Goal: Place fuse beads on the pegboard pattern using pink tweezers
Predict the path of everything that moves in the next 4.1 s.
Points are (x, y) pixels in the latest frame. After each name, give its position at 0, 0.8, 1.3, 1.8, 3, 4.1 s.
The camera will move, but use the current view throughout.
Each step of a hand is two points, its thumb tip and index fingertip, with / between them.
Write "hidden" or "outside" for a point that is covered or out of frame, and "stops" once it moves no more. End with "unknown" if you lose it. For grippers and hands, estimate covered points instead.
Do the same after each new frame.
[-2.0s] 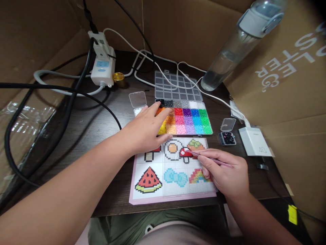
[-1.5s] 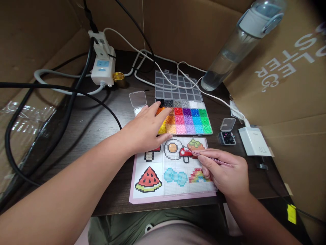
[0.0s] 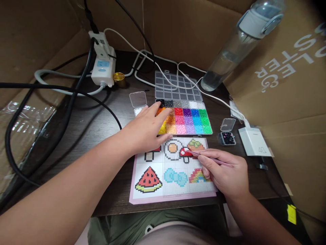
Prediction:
pink tweezers: (213, 159) (213, 160) (213, 160) (213, 160) (213, 160) (241, 159)
left hand: (170, 135)/(171, 110) (170, 135)/(171, 110) (170, 135)/(170, 110) (170, 135)/(170, 109) (170, 135)/(170, 110) (174, 125)/(177, 102)
right hand: (200, 155)/(196, 154) (199, 155)/(195, 153) (199, 155)/(196, 154) (198, 155)/(195, 153) (199, 155)/(195, 153) (236, 154)/(230, 148)

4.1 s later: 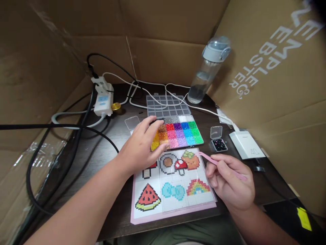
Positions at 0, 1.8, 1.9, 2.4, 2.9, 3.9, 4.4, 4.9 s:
pink tweezers: (223, 167) hidden (234, 159) (232, 142) (219, 144) (221, 143) (223, 142) (218, 142)
left hand: (165, 142)/(164, 123) (170, 137)/(159, 157) (168, 138)/(158, 157) (149, 142)/(139, 160) (145, 142)/(135, 160) (141, 138)/(129, 157) (139, 140)/(126, 158) (139, 140)/(127, 158)

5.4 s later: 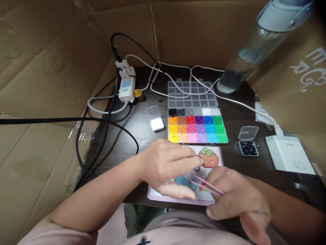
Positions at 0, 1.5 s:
pink tweezers: (210, 187) (221, 146)
left hand: (200, 199)/(199, 166) (164, 122)/(165, 135)
right hand: outside/(210, 202) (212, 148)/(212, 145)

